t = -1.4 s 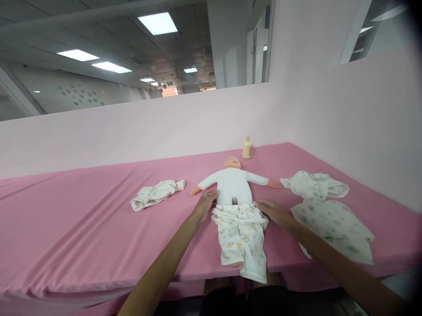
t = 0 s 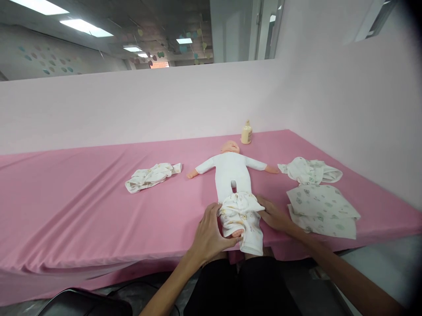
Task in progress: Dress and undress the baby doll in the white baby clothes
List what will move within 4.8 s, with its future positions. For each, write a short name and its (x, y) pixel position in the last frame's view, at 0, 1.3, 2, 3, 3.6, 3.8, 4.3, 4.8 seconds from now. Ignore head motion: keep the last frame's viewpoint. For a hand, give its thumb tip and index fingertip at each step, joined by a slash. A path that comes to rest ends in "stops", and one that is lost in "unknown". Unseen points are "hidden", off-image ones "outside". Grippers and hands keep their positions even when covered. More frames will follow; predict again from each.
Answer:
white baby pants with yellow print: (241, 219) (243, 223) (246, 228) (244, 235) (243, 241) (244, 244) (246, 255) (247, 260)
left hand: (239, 237)/(222, 205) (239, 238)/(221, 208) (236, 238)/(224, 220) (238, 241)/(223, 220) (230, 249)/(223, 231) (228, 250)/(225, 235) (226, 253)/(226, 250) (228, 257)/(226, 255)
right hand: (255, 207)/(252, 210) (254, 215)/(256, 207) (258, 215)/(257, 210) (249, 252)/(258, 218) (252, 247)/(254, 226) (253, 250)/(253, 229) (259, 250)/(260, 250) (260, 254)/(262, 251)

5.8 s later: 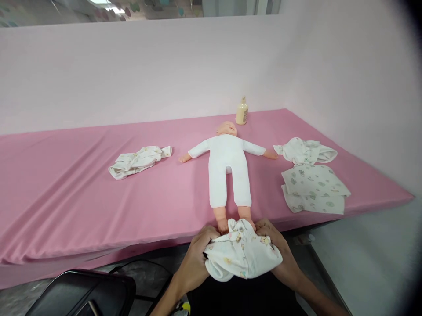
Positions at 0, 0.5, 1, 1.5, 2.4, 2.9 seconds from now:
white baby pants with yellow print: (242, 252) (237, 268) (235, 267) (271, 263) (294, 215) (204, 225)
left hand: (226, 252)/(217, 250) (212, 289)/(218, 254) (203, 255)/(213, 242) (268, 222)/(255, 231) (302, 286)/(297, 241) (217, 209)/(196, 232)
right hand: (255, 242)/(261, 251) (261, 264)/(264, 254) (296, 259)/(288, 242) (293, 231)/(296, 236) (318, 159)/(324, 153) (257, 219)/(248, 187)

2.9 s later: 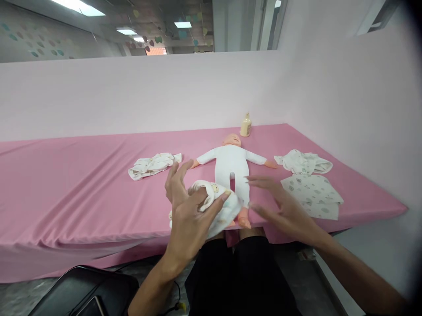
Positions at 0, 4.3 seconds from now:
white baby pants with yellow print: (214, 206) (105, 197)
white baby shirt with green print: (303, 162) (235, 220)
right hand: (254, 207)/(248, 184) (248, 199)/(233, 196)

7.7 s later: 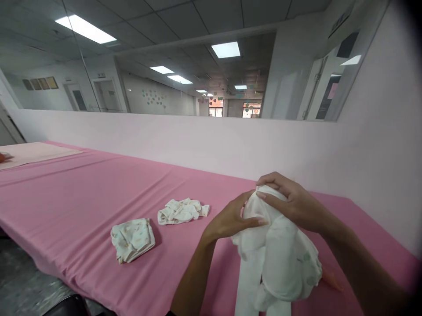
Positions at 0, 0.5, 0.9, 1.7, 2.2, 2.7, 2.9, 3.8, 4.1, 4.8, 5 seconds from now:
white baby shirt with green print: (278, 246) (244, 233) (256, 249) (221, 263) (205, 269) (199, 267) (197, 267) (212, 234) (210, 267) (232, 292) (239, 293)
left hand: (261, 216)/(260, 196) (209, 194)/(207, 197) (199, 197)/(195, 202) unknown
right hand: (262, 194)/(257, 188) (289, 223)/(305, 233) (313, 226)/(346, 240) unknown

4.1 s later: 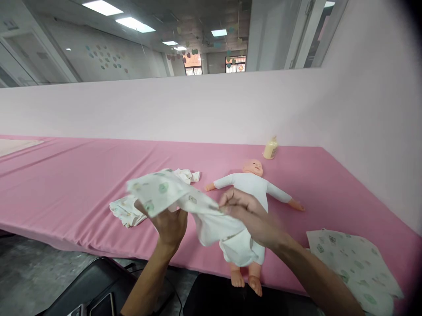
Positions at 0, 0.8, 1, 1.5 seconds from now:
white baby shirt with green print: (194, 209) (218, 223) (223, 222) (243, 260)
right hand: (224, 209)/(223, 209) (272, 212)/(259, 207) (281, 211)/(266, 199) unknown

